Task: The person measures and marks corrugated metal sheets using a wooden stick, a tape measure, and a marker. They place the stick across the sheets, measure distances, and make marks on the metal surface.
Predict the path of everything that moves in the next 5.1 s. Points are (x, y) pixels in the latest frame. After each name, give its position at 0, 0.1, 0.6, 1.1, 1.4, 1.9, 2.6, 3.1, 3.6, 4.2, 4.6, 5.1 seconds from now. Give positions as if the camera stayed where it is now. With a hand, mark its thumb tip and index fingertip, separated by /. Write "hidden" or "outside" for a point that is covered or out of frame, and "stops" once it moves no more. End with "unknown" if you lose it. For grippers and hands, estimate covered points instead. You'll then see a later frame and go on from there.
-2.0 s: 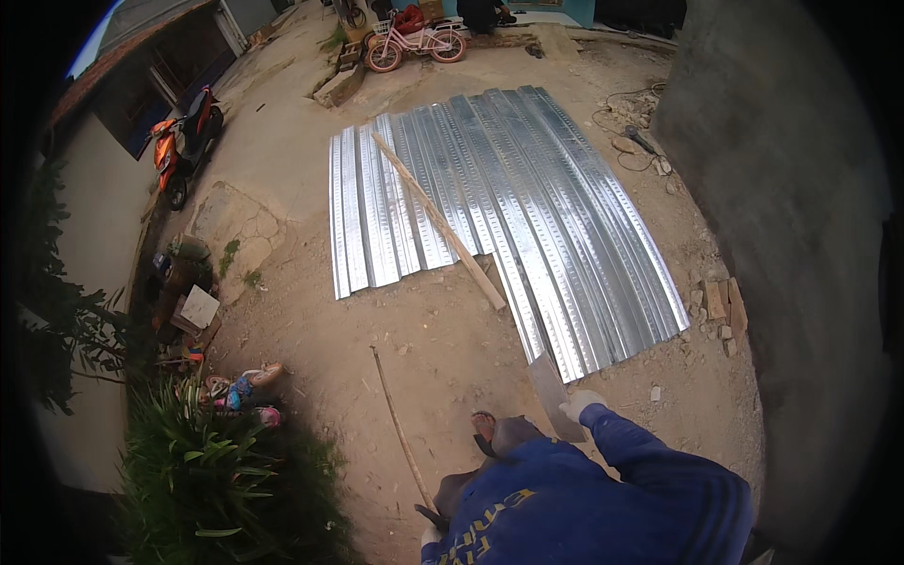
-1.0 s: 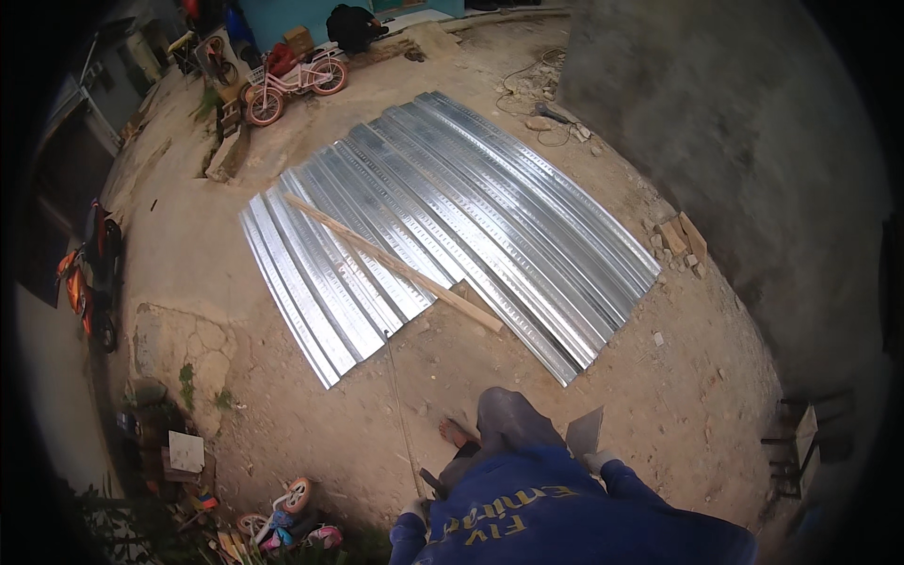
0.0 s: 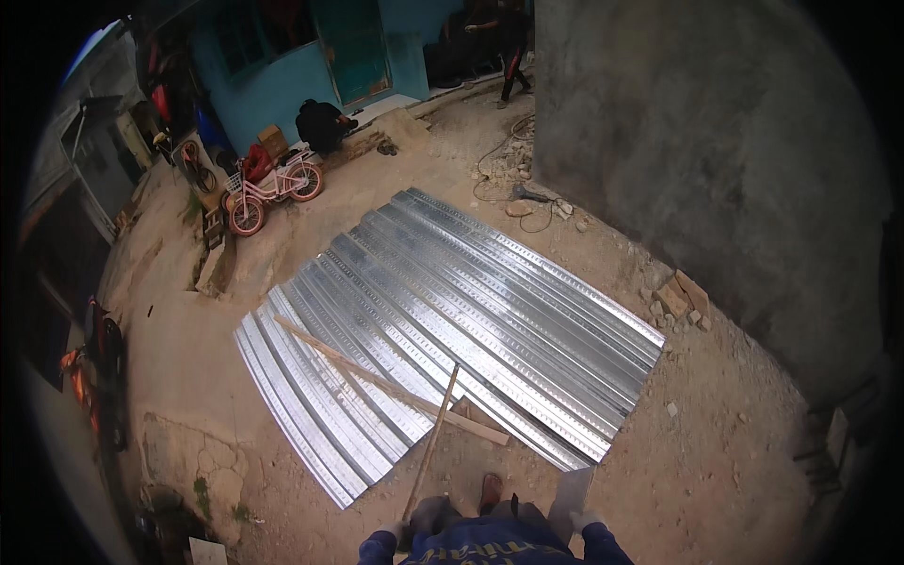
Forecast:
black and yellow tape measure: (404, 534) (397, 531) (422, 496) (408, 484) (398, 479) (441, 398) (437, 402) (425, 422) (430, 421) stops
small plywood board: (569, 501) (567, 501) (570, 515) (573, 525) (582, 493) (583, 446) (582, 433) (578, 426) stops
long wooden stick: (388, 387) (388, 387) (388, 387) (388, 387) (388, 387) (388, 387) (388, 387) (388, 387) (412, 402) (372, 394) stops
left hand: (408, 529)/(410, 528) (404, 526)/(406, 523) (430, 495)/(432, 495) (413, 485)/(412, 490) (406, 479)/(409, 478) (446, 385)/(449, 392) (441, 391)/(443, 397) (430, 414)/(431, 419) (437, 413)/(438, 418) (442, 411)/(444, 418) (440, 415)/(441, 420) (437, 420)/(437, 419)
right hand: (567, 512)/(578, 520) (565, 511)/(574, 522) (567, 527)/(571, 538) (571, 538)/(575, 549) (582, 507)/(588, 516) (589, 462)/(585, 472) (593, 449)/(597, 453) (574, 441)/(585, 435) (495, 448)/(496, 431) (451, 447)/(445, 434) (523, 381)/(530, 374) (575, 282)/(580, 280)

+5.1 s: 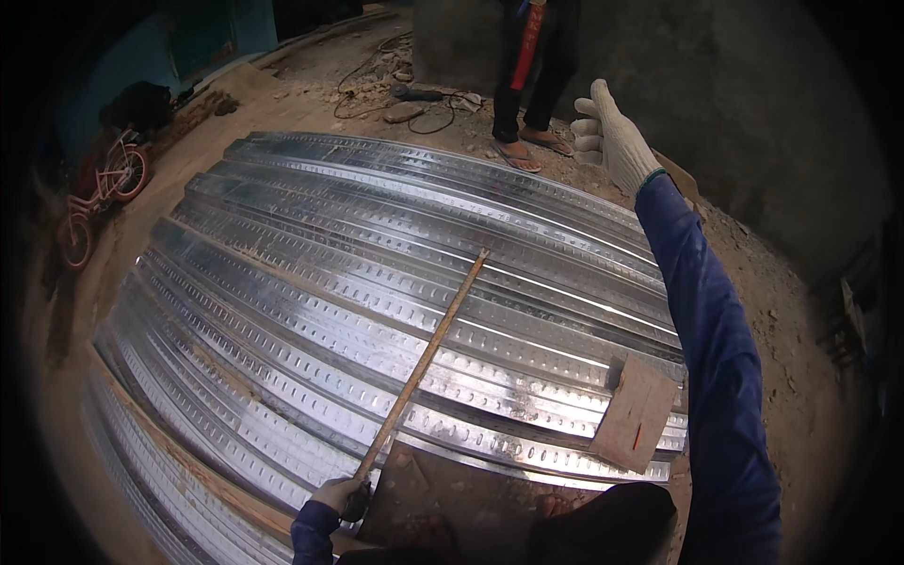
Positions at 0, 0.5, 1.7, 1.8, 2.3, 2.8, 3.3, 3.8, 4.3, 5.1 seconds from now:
black and yellow tape measure: (356, 501) (363, 504) (335, 518) (331, 519) (332, 519) (332, 521) (332, 524) (339, 519) (345, 528) (342, 534)
small plywood board: (636, 414) (636, 414) (636, 414) (637, 413) (626, 413) (600, 412) (595, 415) (595, 415) (595, 415) (589, 424)
blue marker pen: hidden hidden (654, 444) (653, 465) (636, 473) (598, 473) (616, 464) (630, 442) (626, 412) (653, 390)
orange pencil: (637, 436) (637, 436) (637, 436) (637, 436) (617, 438) (599, 447) (600, 445) (600, 445) (598, 452) (595, 463)
left hand: (361, 493)/(360, 490) (363, 497)/(372, 490) (335, 490)/(343, 496) (330, 489)/(337, 494) (336, 488)/(340, 494) (338, 496)/(340, 500) (338, 511)/(342, 501) (343, 496)/(346, 503) (346, 506)/(346, 511) (339, 508)/(343, 514)
right hand: (596, 86)/(581, 109) (563, 28)/(561, 45) (635, 441)/(651, 438) (642, 450)/(657, 455) (615, 465)/(629, 465) (570, 481)/(585, 474) (590, 470)/(604, 465) (610, 450)/(616, 441) (613, 419)/(616, 411) (628, 395)/(644, 385)

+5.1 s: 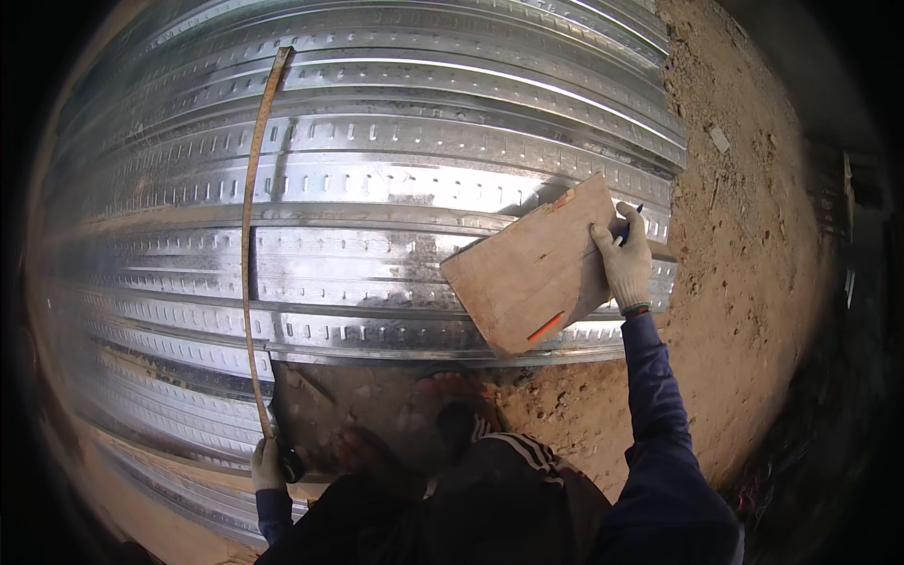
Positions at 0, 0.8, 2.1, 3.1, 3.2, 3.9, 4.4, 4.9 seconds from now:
black and yellow tape measure: (288, 463) (305, 454) (303, 463) stops
small plywood board: (534, 267) (517, 289) stops
blue marker pen: (631, 222) (294, 151) (317, 19) (345, 16) (345, 18) (355, 16) (362, 8) (359, 17)
left hand: (273, 439)/(282, 438) (286, 437)/(290, 429) (287, 441)/(294, 437) (289, 447)/(297, 448) stops
right hand: (592, 226)/(617, 207) (270, 168)/(288, 150) (303, 18)/(310, 18) (330, 12)/(339, 18) (330, 15)/(339, 20) (338, 15)/(347, 21) (346, 8)/(356, 20) (350, 12)/(357, 26)

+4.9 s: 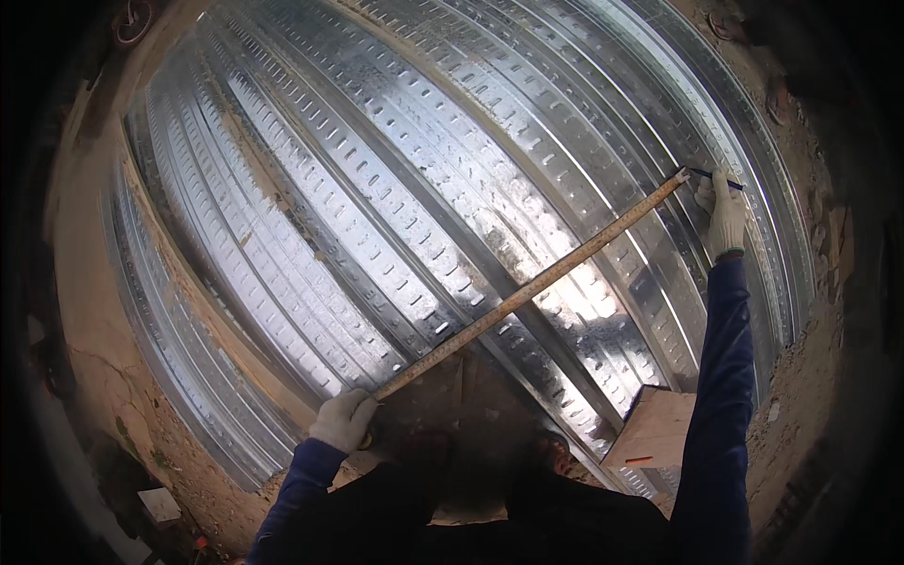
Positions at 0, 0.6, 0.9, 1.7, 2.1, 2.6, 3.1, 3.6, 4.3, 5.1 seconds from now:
black and yellow tape measure: (363, 431) (347, 426) (346, 428) (344, 427) (342, 420) (361, 410) (374, 416) (545, 367) (633, 461) (700, 320)
blue marker pen: (715, 178) (698, 170) (697, 172) (700, 177) (717, 225) (705, 363) (687, 381) (575, 344) hidden hidden
left hand: (372, 402)/(370, 408) (357, 398)/(360, 391) (357, 399)/(360, 390) (359, 401)/(361, 391) (351, 395)/(357, 393) (379, 375)/(386, 379) (389, 383)/(398, 389) (550, 315)/(563, 318) (567, 277)/(572, 281) (555, 204)/(516, 161)
right hand: (717, 172)/(704, 177) (695, 164)/(683, 167) (693, 164)/(681, 189) (698, 167)/(683, 184) (718, 219)/(710, 209) (700, 359)/(697, 349) (670, 380)/(674, 370) (563, 345)/(570, 314) (627, 467)/(638, 451) (693, 294)/(687, 303)

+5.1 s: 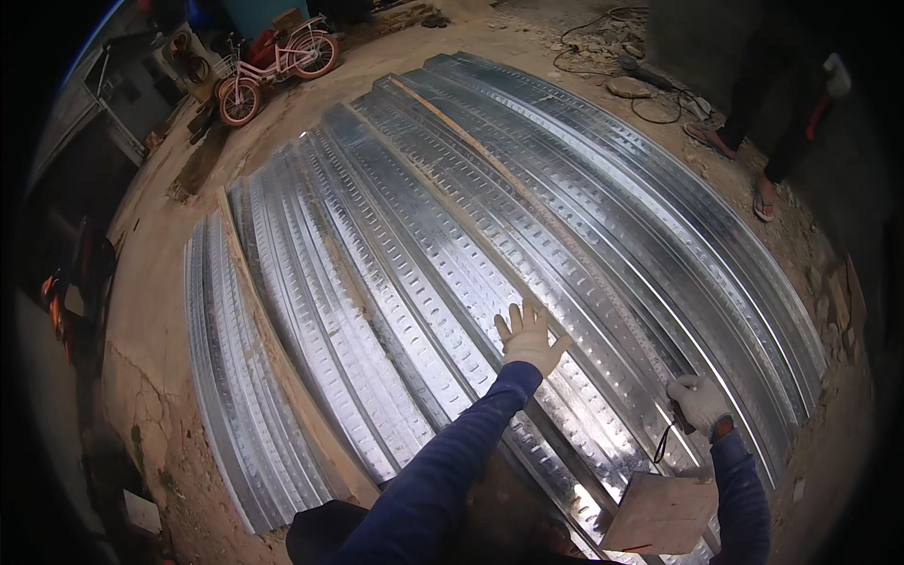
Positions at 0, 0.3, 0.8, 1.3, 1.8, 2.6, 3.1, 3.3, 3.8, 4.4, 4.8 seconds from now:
black and yellow tape measure: (681, 411) (648, 305) (662, 301) (713, 361) (711, 361) (715, 355) stops
blue marker pen: hidden hidden hidden hidden (724, 350) (720, 333) (685, 320) stops
left hand: (565, 334)/(539, 303) (570, 344)/(545, 310) (558, 342)/(533, 305) (554, 342)/(530, 304) (669, 381)/(674, 341) (691, 373)/(702, 339) (695, 370)/(684, 343) (703, 364)/(687, 340) (705, 355)/(692, 338) (701, 358)/(690, 347) (698, 378)/(695, 354)
right hand: (673, 391)/(671, 401) (638, 296)/(643, 296) (651, 285)/(655, 287) (711, 346)/(715, 343) (714, 352)/(716, 350) (716, 313)/(717, 308) (672, 310)/(670, 307) stops

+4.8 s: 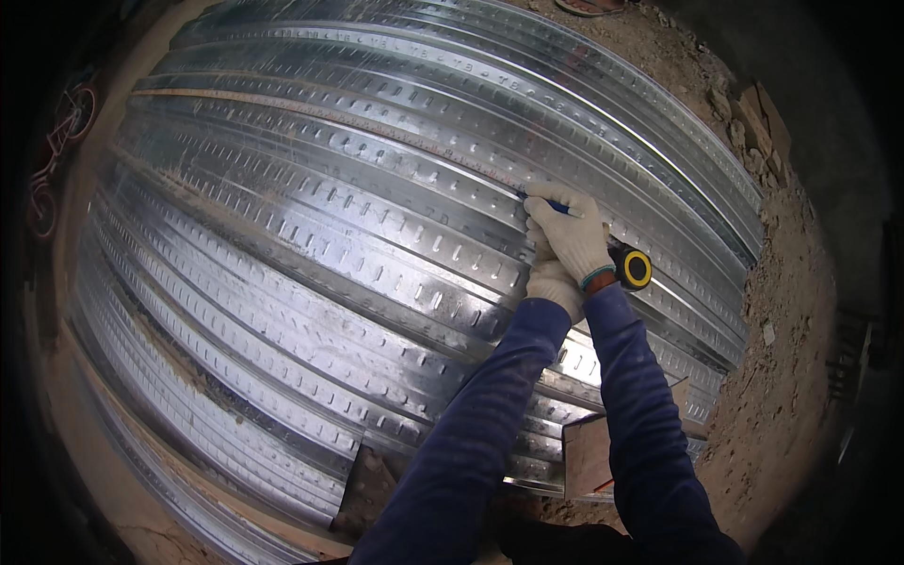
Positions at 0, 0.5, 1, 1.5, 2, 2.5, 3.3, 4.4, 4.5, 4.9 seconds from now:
black and yellow tape measure: (631, 267) (631, 267) (631, 267) (621, 257) (505, 529) (522, 525) (549, 514) (523, 543) stops
long wooden stick: (175, 466) (175, 466) (175, 466) (175, 466) (175, 466) (192, 502) (193, 500) (172, 456) (177, 429) (296, 361)
blue marker pen: (554, 205) (551, 202) (629, 219) (626, 231) hidden hidden hidden (267, 413) (233, 413) hidden
left hand: (602, 273)/(588, 238) (602, 254)/(586, 233) (595, 273)/(597, 221) (395, 313)/(389, 255) (309, 538)/(318, 531) (334, 519)/(336, 521) (310, 526)/(298, 524) outside/(316, 556) outside/(316, 555) outside/(287, 557)
right hand: (532, 200)/(527, 195) (527, 202)/(523, 194) (598, 208)/(603, 193) (620, 232)/(625, 214) (498, 499)/(491, 485) (516, 504)/(511, 494) (543, 506)/(550, 472) (245, 437)/(256, 393) (206, 441)/(229, 390) (277, 406)/(303, 377)

